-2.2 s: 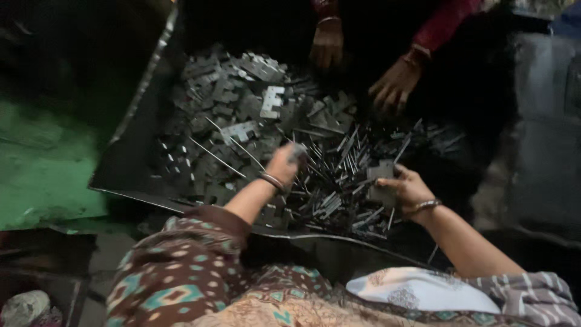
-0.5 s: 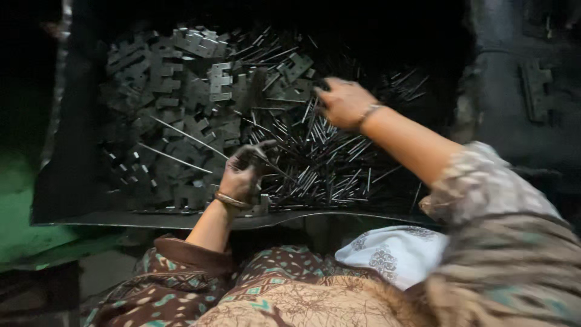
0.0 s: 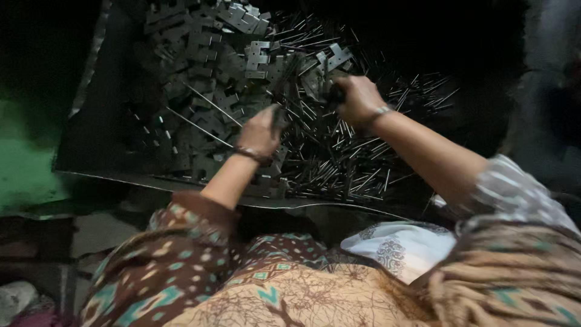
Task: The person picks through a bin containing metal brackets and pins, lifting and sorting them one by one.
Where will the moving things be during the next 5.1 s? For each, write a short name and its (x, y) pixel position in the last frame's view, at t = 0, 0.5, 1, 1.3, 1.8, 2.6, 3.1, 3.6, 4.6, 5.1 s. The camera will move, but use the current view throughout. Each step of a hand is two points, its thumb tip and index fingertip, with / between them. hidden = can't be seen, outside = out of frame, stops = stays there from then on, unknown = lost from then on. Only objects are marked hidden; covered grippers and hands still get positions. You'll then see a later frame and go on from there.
notched metal hinge plate: (280, 118) (279, 123) (339, 189) (314, 165) (357, 161) hidden hidden hidden hidden hidden
notched metal hinge plate: (321, 86) (368, 167) (335, 175) (315, 162) (359, 159) hidden hidden hidden hidden hidden
notched metal hinge plate: hidden hidden hidden hidden hidden (186, 138) (202, 114) (303, 112) (265, 106) (364, 134)
notched metal hinge plate: hidden hidden hidden hidden hidden hidden hidden hidden (380, 150) (368, 132)
left hand: (278, 123)/(275, 105) (293, 124)/(297, 117) (312, 138)/(347, 162) (296, 128)/(339, 152) (242, 154)/(248, 139) (199, 133)/(199, 128) (182, 109)/(185, 112) (303, 118)/(309, 111) (287, 113)/(290, 110) (347, 149)/(347, 136)
right hand: (339, 107)/(334, 94) (389, 171)/(386, 160) (334, 161)/(342, 148) (330, 193)/(322, 161) (381, 169)/(367, 147) outside (430, 149)/(431, 122) (374, 158)/(378, 136) (386, 162)/(382, 139) (386, 156)/(383, 127)

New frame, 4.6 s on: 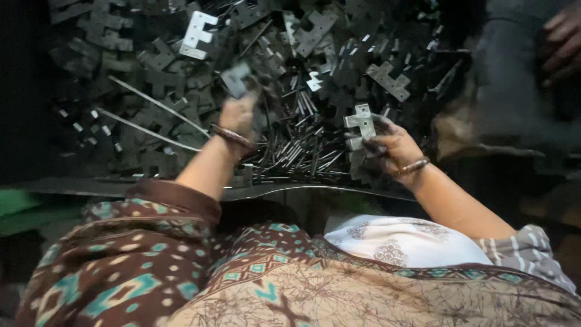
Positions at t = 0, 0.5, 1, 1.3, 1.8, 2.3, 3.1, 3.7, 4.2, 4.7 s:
notched metal hinge plate: (239, 82) (343, 109) hidden hidden hidden hidden hidden hidden hidden hidden
notched metal hinge plate: (361, 125) (346, 107) hidden hidden hidden hidden hidden hidden hidden hidden
notched metal hinge plate: hidden hidden hidden (277, 118) (201, 52) (239, 72) (280, 95) (249, 112) (271, 128) (324, 122)
notched metal hinge plate: hidden hidden hidden hidden hidden (341, 128) (367, 121) (392, 117) (390, 127) (327, 122)
left hand: (262, 88)/(266, 85) (327, 125)/(326, 112) (234, 125)/(232, 120) (268, 124)/(270, 109) (229, 90)/(231, 78) (266, 111)/(274, 105) (277, 99)/(271, 97) (269, 128)/(265, 116) (268, 116)/(282, 112) (317, 107)/(340, 119)
right hand: (367, 137)/(363, 115) (365, 131)/(362, 101) unknown

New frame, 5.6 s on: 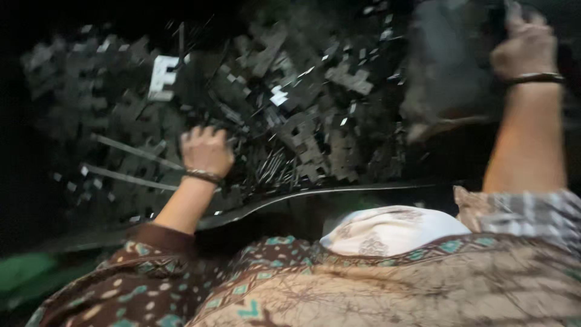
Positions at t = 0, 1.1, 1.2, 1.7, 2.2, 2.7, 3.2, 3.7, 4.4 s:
notched metal hinge plate: hidden (168, 148) (201, 126) (256, 151) (292, 138) (551, 16) hidden hidden hidden
notched metal hinge plate: hidden (306, 146) (306, 145) (316, 121) (295, 135) (553, 16) hidden hidden hidden
notched metal hinge plate: hidden hidden hidden hidden hidden hidden (250, 163) (273, 178) (235, 158)
notched metal hinge plate: hidden hidden hidden hidden hidden hidden hidden (340, 81) (347, 131)
left hand: (226, 147)/(221, 139) (172, 156)/(169, 97) (194, 138)/(188, 91) (257, 150)/(258, 141) (275, 115)/(306, 117) (204, 162)/(209, 142) (240, 170)/(249, 154) (276, 187)/(274, 175) (206, 173)/(204, 136)
right hand: (504, 44)/(514, 5) (322, 145)/(308, 130) (330, 149)/(312, 139) (331, 133)/(324, 116) (307, 147)/(294, 122) (517, 22)/outside (426, 62)/(428, 53) (350, 102)/(348, 79) (359, 130)/(346, 125)

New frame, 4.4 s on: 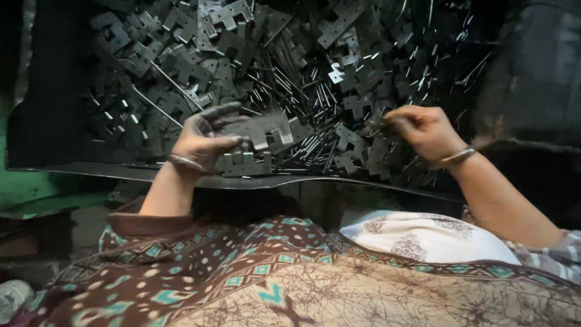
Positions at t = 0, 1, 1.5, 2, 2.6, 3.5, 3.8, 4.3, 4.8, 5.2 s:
notched metal hinge plate: (268, 132) (296, 117) (432, 59) (401, 73) (395, 64) (484, 45) hidden hidden hidden hidden
notched metal hinge plate: (385, 125) (348, 89) (433, 56) (401, 70) (395, 62) (486, 43) hidden hidden hidden hidden
notched metal hinge plate: hidden hidden hidden hidden hidden hidden (146, 74) (227, 101) (251, 117) (271, 131)
notched metal hinge plate: hidden hidden hidden hidden hidden hidden hidden hidden (357, 138) (355, 119)
left hand: (237, 142)/(240, 104) (288, 95)/(309, 88) (281, 125)/(275, 90) (287, 62)/(272, 33) (285, 80)/(267, 61) (164, 91)/(142, 78) (123, 116)/(107, 102) (231, 113)/(228, 104) (256, 148)/(263, 137) (264, 125)/(272, 118)
right hand: (398, 126)/(385, 119) (354, 110)/(357, 70) (436, 92)/(445, 57) (416, 96)/(418, 64) (408, 91)/(409, 64) (470, 68)/(488, 29) (551, 71)/outside (322, 154)/(297, 146) (371, 144)/(355, 123) (366, 128)/(357, 112)

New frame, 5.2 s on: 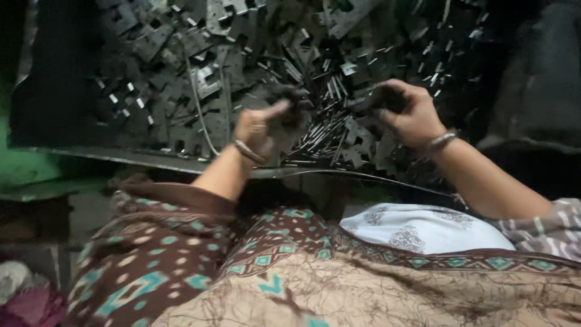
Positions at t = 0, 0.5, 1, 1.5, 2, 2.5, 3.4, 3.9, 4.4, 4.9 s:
notched metal hinge plate: (286, 109) (327, 125) (350, 109) (334, 91) (247, 118) (265, 116) hidden hidden hidden hidden
notched metal hinge plate: (372, 101) (330, 124) (350, 106) (334, 89) (249, 115) (267, 114) hidden hidden hidden hidden
notched metal hinge plate: hidden hidden (278, 145) (245, 101) (247, 119) (266, 117) hidden hidden hidden hidden
notched metal hinge plate: hidden hidden hidden hidden hidden hidden (278, 125) (243, 126) (301, 92) outside
notched metal hinge plate: hidden hidden hidden hidden hidden hidden hidden (318, 111) (311, 82) outside
left hand: (279, 102)/(288, 96) (307, 109)/(332, 120) (269, 158)/(272, 143) (233, 77)/(257, 73) (221, 89)/(245, 86) (234, 93)/(260, 87) (267, 126)/(270, 120) (230, 99)/(234, 83) (302, 99)/(315, 94) (240, 129)/(258, 116)
right hand: (383, 110)/(375, 93) (348, 152)/(332, 119) (370, 114)/(359, 92) (345, 99)/(341, 76) (331, 76)/(304, 70) (310, 71)/(304, 55) (472, 54)/(474, 13) (333, 123)/(314, 114) (339, 113)/(318, 88) outside

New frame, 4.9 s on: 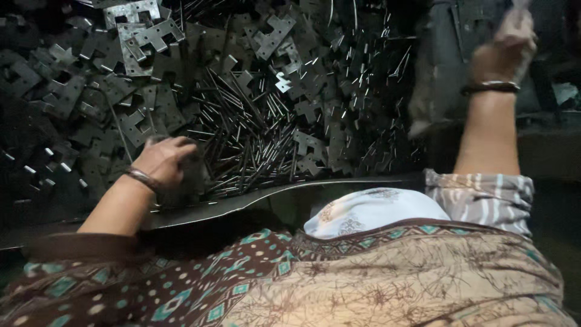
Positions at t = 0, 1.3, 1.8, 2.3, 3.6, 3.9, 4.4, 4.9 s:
notched metal hinge plate: (191, 168) (230, 131) (270, 131) hidden hidden hidden hidden hidden
notched metal hinge plate: hidden (327, 90) (274, 130) hidden hidden hidden hidden hidden
notched metal hinge plate: hidden hidden hidden hidden (239, 106) (264, 128) (401, 42) hidden
notched metal hinge plate: hidden hidden hidden hidden (337, 100) (303, 92) (403, 40) hidden
left hand: (177, 166)/(194, 149) (229, 142)/(230, 125) (236, 111)/(271, 113) (169, 158)/(180, 143) (243, 108)/(246, 100) (251, 107)/(275, 101) (182, 152)/(184, 129) (212, 105)/(213, 100)
right hand: (503, 40)/(514, 8) (345, 94)/(343, 98) (287, 142)/(265, 114) unknown

